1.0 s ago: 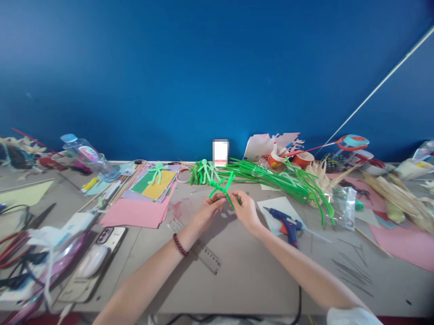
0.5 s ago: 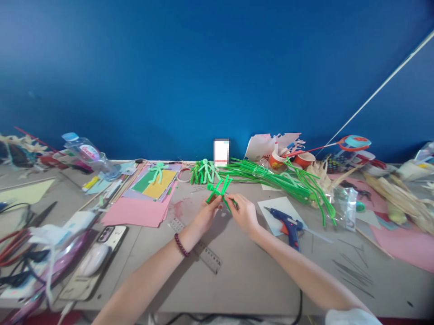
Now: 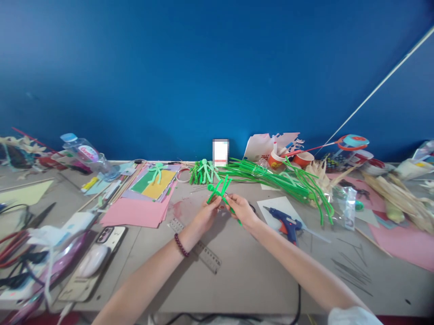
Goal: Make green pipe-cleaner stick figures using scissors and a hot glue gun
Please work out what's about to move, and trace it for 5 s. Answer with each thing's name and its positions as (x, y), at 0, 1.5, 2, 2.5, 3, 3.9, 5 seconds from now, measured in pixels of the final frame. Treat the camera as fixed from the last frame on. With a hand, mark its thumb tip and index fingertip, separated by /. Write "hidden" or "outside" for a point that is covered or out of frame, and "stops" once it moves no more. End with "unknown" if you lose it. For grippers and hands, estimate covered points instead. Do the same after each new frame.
left hand: (222, 198)/(222, 200) (223, 200)/(225, 198) (221, 197)/(222, 198) (221, 201)/(220, 210) (223, 199)/(222, 198) (222, 200)/(219, 201) (220, 196)/(224, 200)
right hand: (225, 196)/(227, 204) (225, 198)/(226, 202) (227, 200)/(224, 202) (221, 209)/(223, 212) (233, 199)/(228, 197) (223, 205)/(226, 209) (232, 201)/(229, 202)

